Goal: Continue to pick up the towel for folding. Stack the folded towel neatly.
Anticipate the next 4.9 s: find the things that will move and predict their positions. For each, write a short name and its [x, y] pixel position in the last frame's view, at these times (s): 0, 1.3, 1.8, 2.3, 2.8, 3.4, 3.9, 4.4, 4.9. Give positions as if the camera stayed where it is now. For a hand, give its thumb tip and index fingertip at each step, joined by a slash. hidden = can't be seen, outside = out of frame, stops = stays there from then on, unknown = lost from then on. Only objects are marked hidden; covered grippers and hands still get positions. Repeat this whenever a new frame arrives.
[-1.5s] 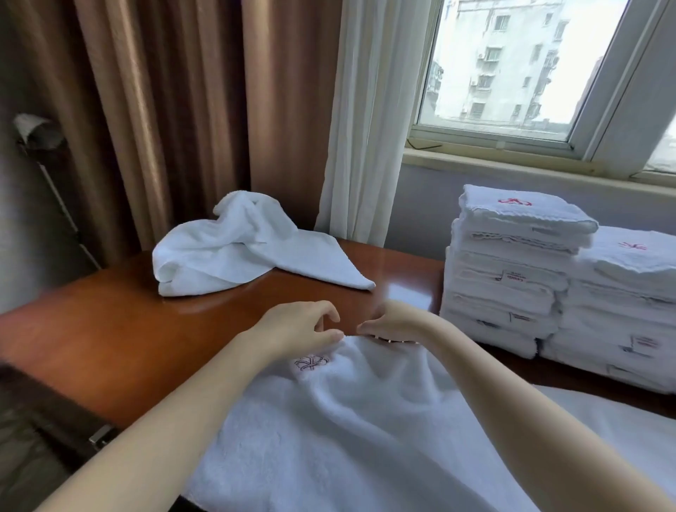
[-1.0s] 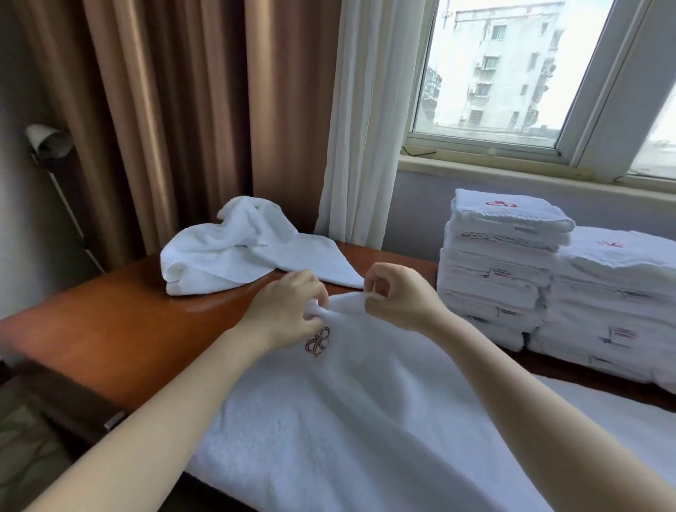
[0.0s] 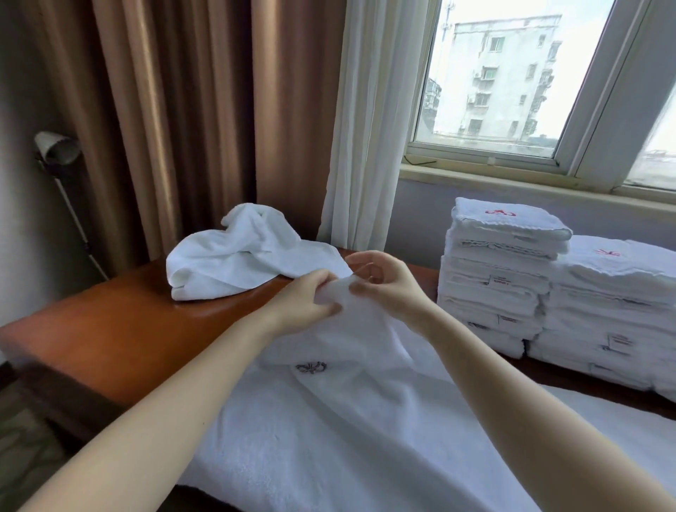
white towel with red flower logo: [391, 412] [424, 476] [424, 465] [419, 455] [418, 452] [421, 430] [445, 456] [455, 486] [456, 475]
left hand: [343, 305]/[343, 294] [289, 384]/[284, 392] [290, 328]/[286, 321] [290, 320]/[281, 318] [287, 314]/[282, 329] [275, 266]/[267, 280] [369, 325]/[375, 313] [483, 417]/[503, 410] [468, 401]/[496, 369]
right hand: [355, 288]/[347, 263] [341, 389]/[344, 390] [361, 361]/[359, 344] [370, 349]/[368, 345] [374, 345]/[370, 341] [388, 315]/[392, 327] [438, 345]/[426, 331] [562, 435]/[545, 400] [602, 400]/[577, 387]

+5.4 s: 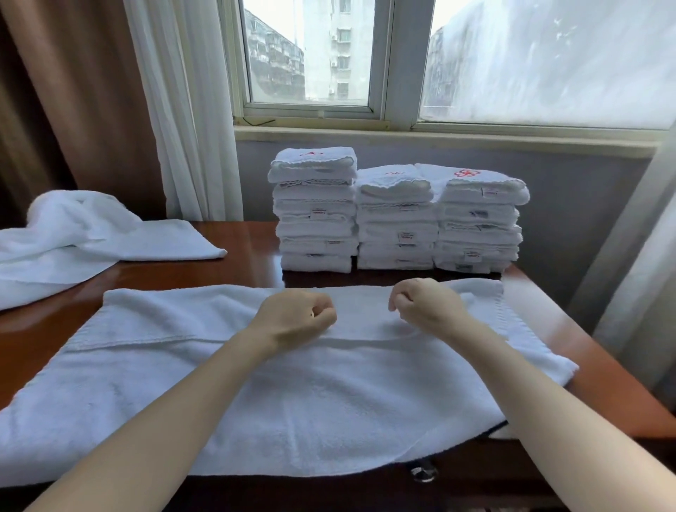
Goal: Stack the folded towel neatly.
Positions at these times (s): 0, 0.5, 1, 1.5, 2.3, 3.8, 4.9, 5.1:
white towel with red flower logo: [306, 375] [272, 360] [302, 351] [293, 349] [302, 348] [318, 318] [324, 323] [341, 326]
left hand: [328, 310]/[327, 321] [424, 328]/[431, 308] [452, 315]/[440, 320] [409, 313]/[399, 289] [431, 355]/[438, 330] [404, 272]/[399, 273] [299, 285]/[299, 285] [244, 311]/[239, 304]
right hand: [406, 297]/[395, 310] [465, 330]/[463, 312] [508, 299]/[494, 301] [433, 312]/[431, 294] [470, 334]/[460, 327] [514, 280]/[509, 293] [344, 286]/[332, 276] [277, 296]/[263, 292]

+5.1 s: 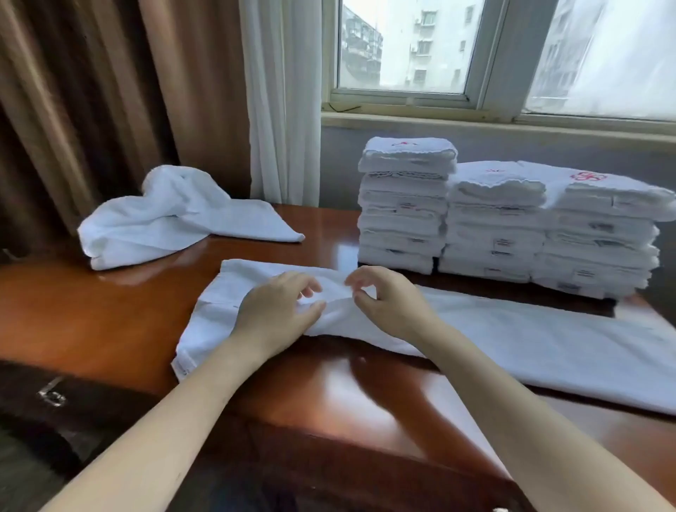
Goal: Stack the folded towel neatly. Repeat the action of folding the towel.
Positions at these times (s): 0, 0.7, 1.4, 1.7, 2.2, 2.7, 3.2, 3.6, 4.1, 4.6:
white towel with red flower logo: [423, 333] [388, 327] [381, 321] [381, 321] [357, 316] [387, 323] [372, 332] [355, 326] [371, 326] [380, 329]
left hand: [324, 301]/[319, 292] [227, 341]/[234, 324] [207, 232]/[203, 251] [200, 287]/[209, 280] [172, 272]/[179, 268] [256, 288]/[265, 279] [343, 298]/[335, 275] [478, 330]/[476, 304] [545, 359]/[541, 326] [545, 359]/[545, 327]
right hand: [357, 290]/[344, 284] [297, 329]/[275, 314] [285, 272]/[284, 261] [285, 291]/[276, 277] [252, 253]/[248, 256] [297, 283]/[284, 274] [385, 300]/[370, 283] [533, 327]/[524, 303] [615, 353]/[613, 350] [639, 357]/[663, 325]

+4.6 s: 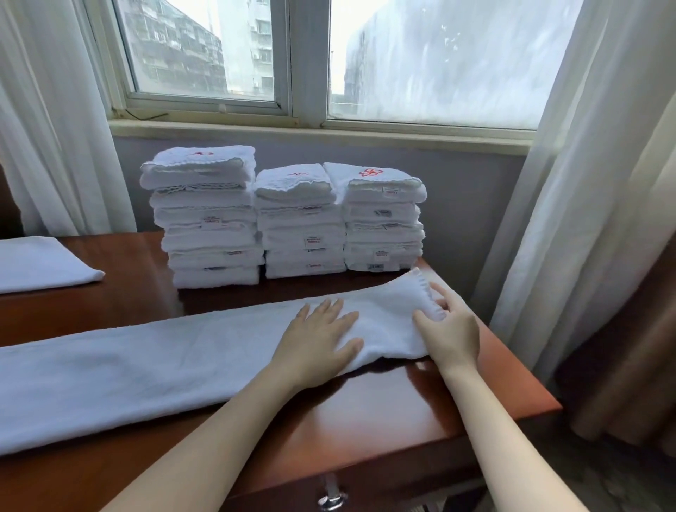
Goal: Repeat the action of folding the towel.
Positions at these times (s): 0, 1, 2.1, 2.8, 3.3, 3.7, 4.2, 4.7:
white towel with red flower logo: [201, 359] [155, 374] [144, 373] [156, 361] [148, 366] [137, 365] [236, 344] [239, 346]
left hand: [357, 337]/[357, 308] [202, 310]/[218, 304] [116, 340]/[119, 315] outside outside [51, 257]/[93, 256] [233, 306]/[238, 283] [266, 346]/[245, 301]
right hand: [417, 313]/[428, 282] [278, 298]/[261, 277] [170, 349]/[176, 305] outside outside [116, 290]/[101, 279] [297, 311]/[279, 296] [292, 290]/[285, 246]

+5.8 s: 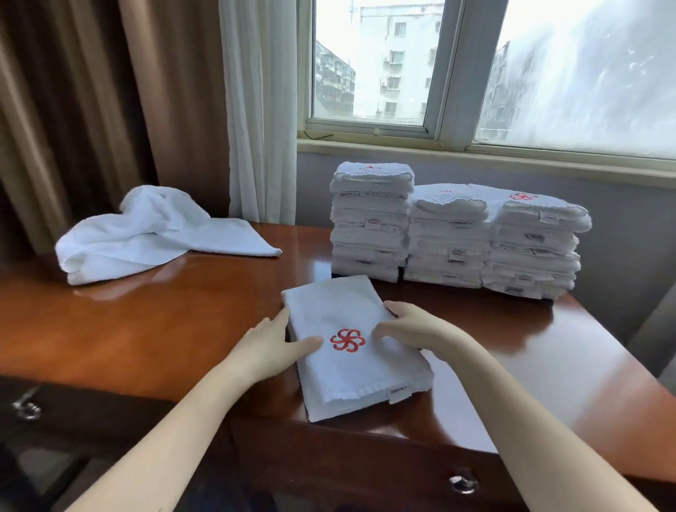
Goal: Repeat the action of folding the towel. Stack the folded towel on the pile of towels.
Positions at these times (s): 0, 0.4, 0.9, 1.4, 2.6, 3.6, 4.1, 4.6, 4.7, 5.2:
white towel with red flower logo: [351, 343] [350, 349] [350, 347] [374, 271] [450, 175] [454, 183] stops
left hand: [322, 338]/[297, 303] [321, 368]/[307, 313] [302, 369]/[310, 316] [323, 306]/[334, 234] [421, 171]/[425, 146] [348, 201]/[353, 176] [191, 252]/[196, 229] [172, 264]/[177, 246] [186, 264]/[190, 247] [206, 259]/[210, 235]
right hand: [374, 334]/[375, 324] [380, 345]/[374, 330] [399, 360]/[378, 302] [431, 314]/[418, 239] [489, 181]/[479, 160] [384, 183]/[370, 162] [238, 230]/[220, 215] [213, 258]/[204, 248] [218, 259]/[209, 250] [243, 246]/[237, 247]

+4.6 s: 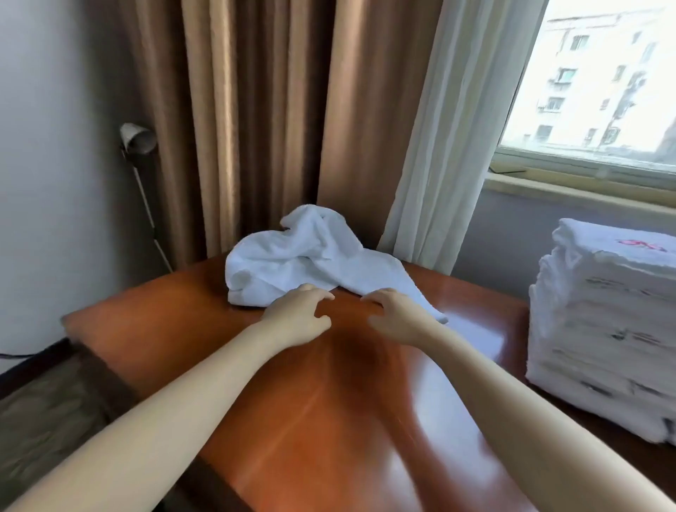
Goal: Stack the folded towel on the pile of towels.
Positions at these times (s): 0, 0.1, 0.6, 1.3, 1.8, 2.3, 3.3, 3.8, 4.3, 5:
white towel with embroidered logo: [338, 259] [338, 259] [344, 263] [397, 256] [436, 272] [483, 321] outside outside [610, 503] outside
left hand: [328, 314]/[335, 290] [339, 313]/[345, 291] [357, 307]/[366, 279] [388, 201]/[406, 196] [541, 120]/[579, 100] [461, 323]/[482, 298] outside outside outside outside
right hand: [372, 315]/[360, 297] [372, 314]/[362, 297] [400, 302]/[390, 298] [505, 227]/[490, 220] [645, 129]/[621, 137] [656, 217]/[643, 227] unknown

